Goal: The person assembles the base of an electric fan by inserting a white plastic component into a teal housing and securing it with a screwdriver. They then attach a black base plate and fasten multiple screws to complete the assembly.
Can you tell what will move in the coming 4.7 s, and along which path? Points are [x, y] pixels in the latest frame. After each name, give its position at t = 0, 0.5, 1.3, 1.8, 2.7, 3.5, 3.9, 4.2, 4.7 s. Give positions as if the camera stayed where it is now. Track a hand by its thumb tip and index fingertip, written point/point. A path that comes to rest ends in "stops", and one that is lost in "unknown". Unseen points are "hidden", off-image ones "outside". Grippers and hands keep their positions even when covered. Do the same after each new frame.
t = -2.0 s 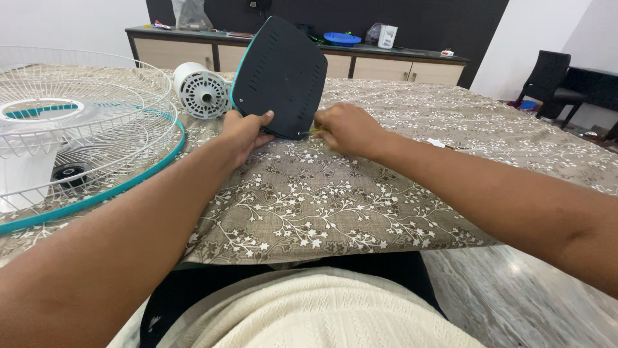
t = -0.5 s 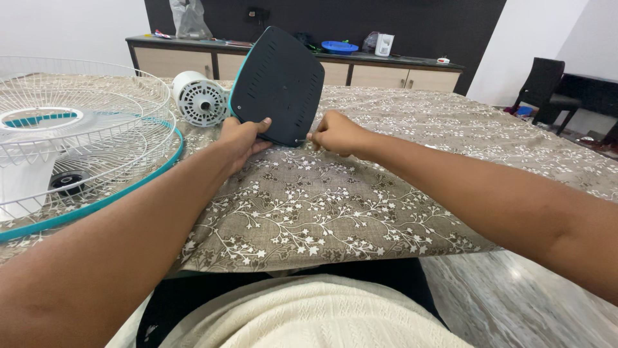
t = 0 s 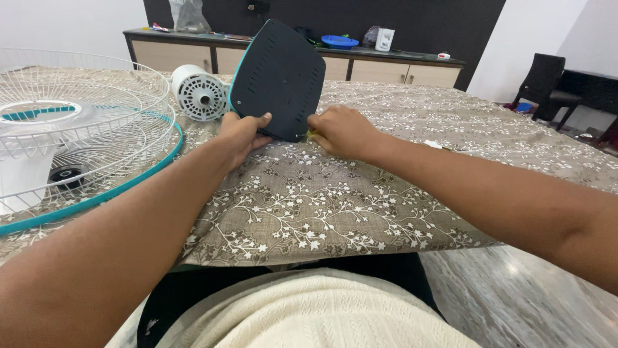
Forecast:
fan body with black and teal base: [278, 82] [277, 81] [277, 82] [278, 81] [278, 81] [278, 81] [279, 82] [279, 81] [262, 90]
yellow-handled screwdriver: [313, 134] [317, 133] [312, 132] [312, 135] [312, 133] [311, 133] [314, 137] [327, 132] [346, 113]
left hand: [267, 115]/[261, 115] [268, 115]/[261, 116] [266, 116]/[260, 117] [267, 114]/[260, 115] [267, 114]/[262, 116] [267, 114]/[262, 116] [268, 115]/[263, 116] [262, 105]/[257, 109] [213, 73]/[205, 80]
right hand: [313, 138]/[319, 133] [319, 139]/[319, 130] [308, 130]/[320, 138] [311, 140]/[319, 137] [310, 134]/[318, 140] [305, 131]/[322, 140] [312, 127]/[317, 146] [327, 119]/[327, 139] [331, 122]/[331, 113]

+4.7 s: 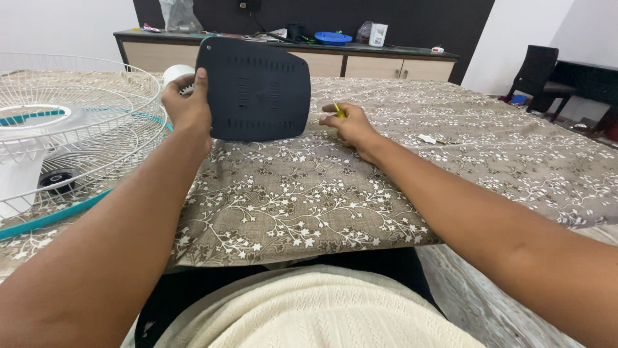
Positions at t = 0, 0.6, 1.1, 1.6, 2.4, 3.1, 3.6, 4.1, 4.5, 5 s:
yellow-handled screwdriver: [339, 111] [316, 117] [400, 121] [400, 122] [314, 118] [314, 116] [310, 118] [315, 122] [314, 122] [326, 122]
left hand: [203, 73]/[196, 81] [215, 89]/[189, 86] [232, 99]/[199, 95] [282, 103]/[279, 75] [285, 83]/[278, 47] [289, 85]/[282, 49] [289, 86]/[282, 50] [284, 130]/[295, 90] [275, 141]/[285, 103] [234, 94]/[179, 67]
right hand: [324, 120]/[324, 112] [310, 124]/[306, 128] [388, 137]/[395, 132] [394, 136]/[400, 133] [301, 133]/[300, 128] [300, 129]/[301, 127] [297, 131]/[303, 131] [317, 123]/[311, 120] [316, 129]/[315, 121] [317, 125]/[318, 124]

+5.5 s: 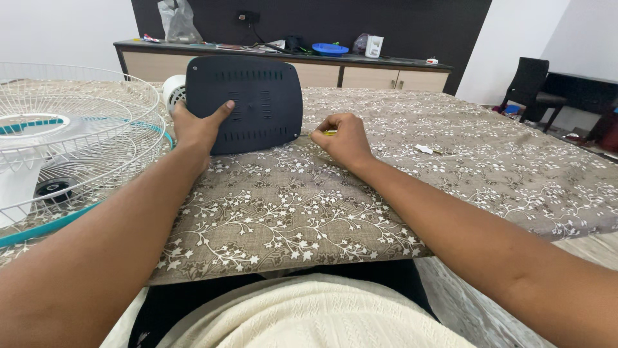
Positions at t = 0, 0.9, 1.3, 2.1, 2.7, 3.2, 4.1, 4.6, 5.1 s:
yellow-handled screwdriver: [324, 132] [321, 136] [313, 136] [315, 138] [312, 137] [312, 136] [312, 136] [319, 138] [311, 137]
left hand: [232, 107]/[196, 104] [239, 107]/[208, 103] [238, 107]/[206, 104] [238, 108]/[204, 103] [238, 109]/[205, 104] [238, 108]/[206, 104] [239, 107]/[206, 102] [238, 106]/[207, 102] [242, 109]/[228, 110]
right hand: [316, 134]/[319, 134] [312, 137]/[316, 134] [312, 137]/[324, 142] [311, 143]/[318, 136] [310, 139]/[323, 141] [313, 139]/[325, 138] [312, 141]/[324, 143] [313, 141]/[323, 142] [309, 137]/[321, 146]

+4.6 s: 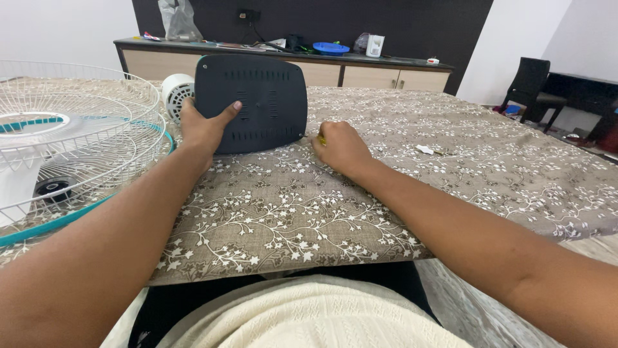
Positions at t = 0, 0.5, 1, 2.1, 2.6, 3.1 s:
left hand: [239, 106]/[207, 102] [243, 109]/[229, 110] [248, 113]/[231, 112] [247, 114]/[236, 113] [247, 115]/[233, 111] [251, 127]/[238, 112]

